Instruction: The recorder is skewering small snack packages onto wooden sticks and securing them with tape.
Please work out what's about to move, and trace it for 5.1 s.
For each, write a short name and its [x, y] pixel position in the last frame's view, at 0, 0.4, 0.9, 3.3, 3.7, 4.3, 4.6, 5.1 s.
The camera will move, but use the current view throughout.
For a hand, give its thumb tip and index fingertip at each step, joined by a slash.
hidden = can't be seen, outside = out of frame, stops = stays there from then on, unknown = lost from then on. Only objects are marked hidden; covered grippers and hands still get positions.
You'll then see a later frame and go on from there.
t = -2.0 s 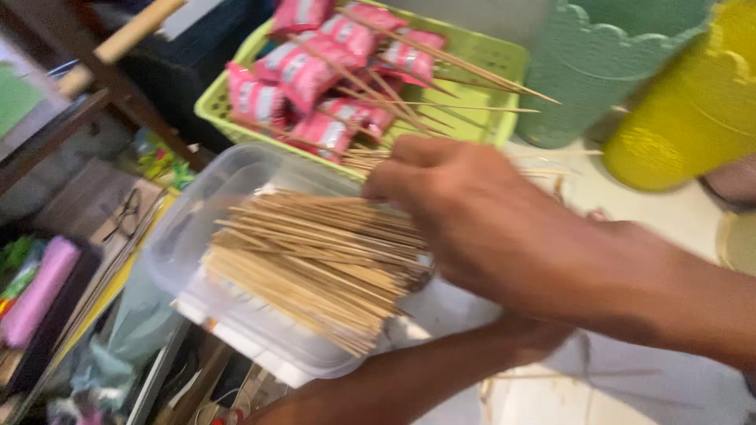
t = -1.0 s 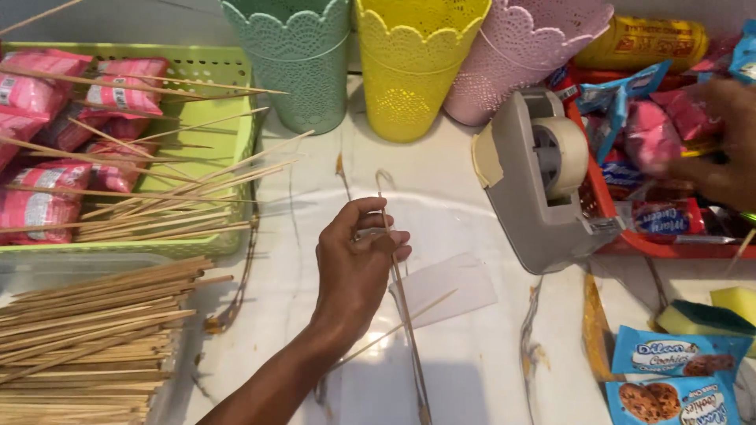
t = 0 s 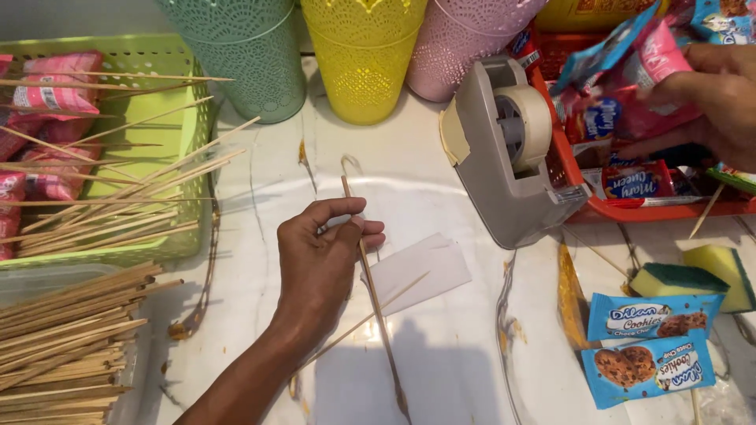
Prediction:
wooden skewer: [373, 295] [382, 297] [561, 233] hidden [378, 275] [382, 233] [432, 216] [432, 280]
pink cheesecake snack packet: [656, 77] [653, 109] [638, 83] hidden hidden [357, 211] [357, 211] [375, 199]
blue cookie packet: [605, 57] [605, 57] [595, 78] hidden [599, 176] stops
left hand: [356, 223]/[367, 207] [362, 225]/[375, 206] [596, 117]/[571, 114] [692, 29]/[630, 80] [426, 102]/[414, 117] [323, 164]/[296, 113] [352, 182]/[290, 115] [365, 224]/[353, 166]
right hand: [646, 94]/[637, 71] [639, 111]/[619, 102] [603, 115]/[615, 99] unknown

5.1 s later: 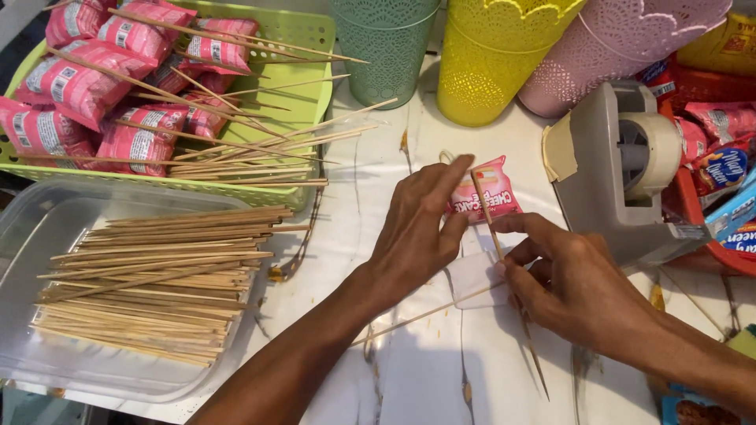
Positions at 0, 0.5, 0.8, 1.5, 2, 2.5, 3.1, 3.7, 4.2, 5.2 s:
wooden skewer: [510, 283] [504, 283] [505, 283] [500, 261] stops
pink cheesecake snack packet: [484, 191] [475, 194] [480, 195] [471, 192] [471, 192] [471, 192] [471, 192] [471, 192] [471, 192] [458, 188]
strip of clear tape: hidden hidden hidden hidden [697, 211] [692, 235] [672, 236] [585, 241] [528, 154] [461, 171]
left hand: [463, 214]/[466, 156] [455, 217]/[479, 184] [456, 219]/[478, 188] [642, 246]/[654, 188] [662, 240]/[665, 189] [658, 246]/[675, 208] [655, 248]/[663, 224] [569, 229]/[598, 173] [472, 172]/[477, 156] [452, 213]/[445, 146]
right hand: [501, 267]/[500, 230] [492, 272]/[495, 232] [616, 204]/[612, 187] [682, 198]/[677, 219] [742, 203]/[743, 228] [714, 246]/[706, 274] [678, 247]/[688, 271] [594, 259]/[606, 241] [576, 175]/[567, 158] [483, 174]/[486, 181]

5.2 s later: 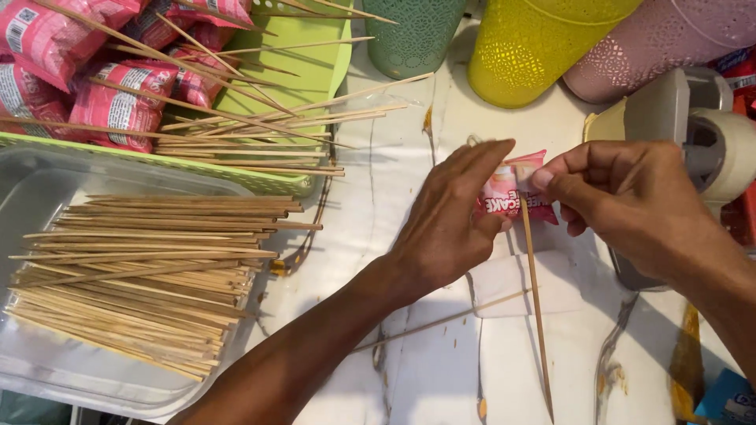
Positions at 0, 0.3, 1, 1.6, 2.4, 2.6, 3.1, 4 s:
wooden skewer: [535, 293] [535, 293] [543, 298] [529, 290] [541, 297] [555, 299] [617, 199] outside
pink cheesecake snack packet: [515, 191] [519, 191] [522, 192] [518, 188] [522, 185] [537, 180] [469, 51] outside
strip of clear tape: [517, 170] [518, 172] [514, 187] [521, 172] [520, 179] [537, 173] [509, 42] hidden
left hand: [503, 219]/[506, 139] [499, 222]/[507, 144] [500, 230]/[509, 208] [497, 196]/[492, 151] [511, 191]/[483, 145] [531, 186]/[507, 139] [492, 104]/[459, 66] outside
right hand: [544, 176]/[542, 182] [539, 183]/[541, 190] [534, 188]/[573, 168] [558, 170]/[561, 175] [532, 176]/[536, 175] [552, 167]/[555, 155] [606, 219]/[600, 203] outside

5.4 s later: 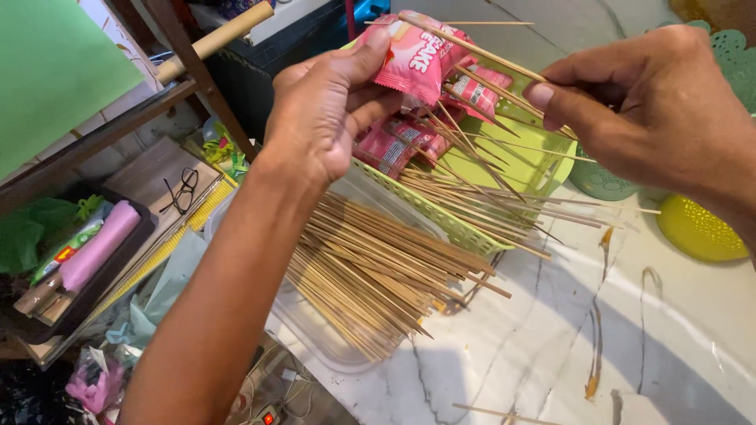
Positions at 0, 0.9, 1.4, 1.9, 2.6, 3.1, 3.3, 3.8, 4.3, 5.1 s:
wooden skewer: [526, 73] [485, 73] [493, 90] [515, 99] stops
pink cheesecake snack packet: [410, 57] [391, 29] stops
wooden skewer: hidden hidden hidden hidden [452, 216] [646, 414] [679, 416] [662, 418] [651, 419] [635, 357]
left hand: [375, 30]/[384, 40] [578, 201]/[548, 162] [367, 257]/[357, 229] [400, 295]/[387, 277] [551, 381]/[560, 374] [654, 374]/[681, 352] [688, 382]/[709, 357] [700, 366]/[715, 351] [689, 367]/[683, 344] [683, 319]/[667, 325]
right hand: [540, 93]/[534, 90] [494, 87]/[477, 63] [484, 96]/[474, 74] [398, 245]/[402, 232] [527, 249]/[541, 234] outside/[662, 395] outside outside outside unknown

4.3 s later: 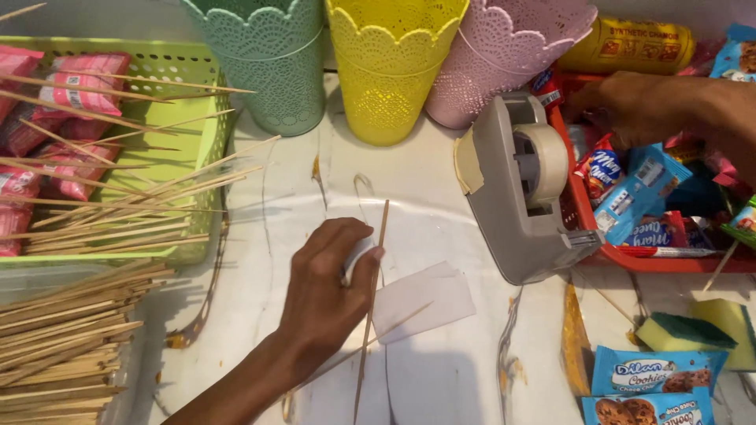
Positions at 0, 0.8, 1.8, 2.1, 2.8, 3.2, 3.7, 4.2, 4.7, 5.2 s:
wooden skewer: [371, 309] [335, 271] [368, 377] [381, 354] [468, 256] [425, 284] [402, 308] [400, 276] stops
pink cheesecake snack packet: hidden hidden [341, 214] [363, 208] [353, 220] [360, 220] stops
thin wooden skewer: [364, 346] [364, 346] hidden hidden [429, 252] [411, 217] stops
left hand: [374, 251]/[368, 234] [349, 217]/[350, 227] [325, 241]/[339, 173] [337, 231]/[351, 190] [349, 244]/[336, 216] [366, 256]/[343, 188] [364, 254]/[362, 211] [414, 271]/[407, 216] [542, 268]/[534, 236] [539, 268]/[531, 238]

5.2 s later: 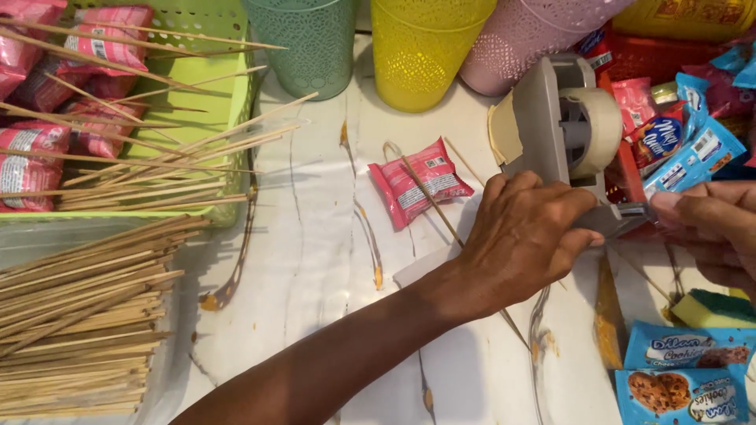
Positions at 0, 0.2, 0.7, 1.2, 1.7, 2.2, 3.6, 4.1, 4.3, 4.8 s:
wooden skewer: [458, 241] [458, 241] [458, 241] [458, 241] [458, 241] [460, 244] [427, 298] [413, 300] [421, 294] [446, 291]
pink cheesecake snack packet: [421, 182] [421, 182] [421, 182] [421, 182] [421, 182] [421, 182] [414, 182] [407, 181] [409, 161] [419, 184]
thin wooden skewer: [475, 175] [475, 175] [475, 175] [475, 175] [475, 175] [475, 175] hidden hidden hidden [447, 149]
strip of clear tape: [632, 201] [637, 213] [624, 222] [595, 240] [475, 206] [404, 160] hidden hidden hidden hidden
left hand: [597, 243]/[589, 211] [598, 243]/[590, 211] [595, 242]/[590, 210] [543, 249]/[606, 181] [455, 207]/[469, 204] [389, 161]/[389, 145] [342, 244]/[376, 205] [339, 238]/[364, 234] [370, 222]/[386, 222] [378, 229]/[412, 221]
right hand: [664, 207]/[668, 230] [660, 228]/[664, 253] [624, 233]/[633, 249] [596, 277]/[605, 264] [505, 218]/[490, 210] [450, 234]/[462, 213] [454, 159]/[462, 143] [442, 167]/[455, 146] [446, 173]/[457, 148] [454, 149]/[467, 141]

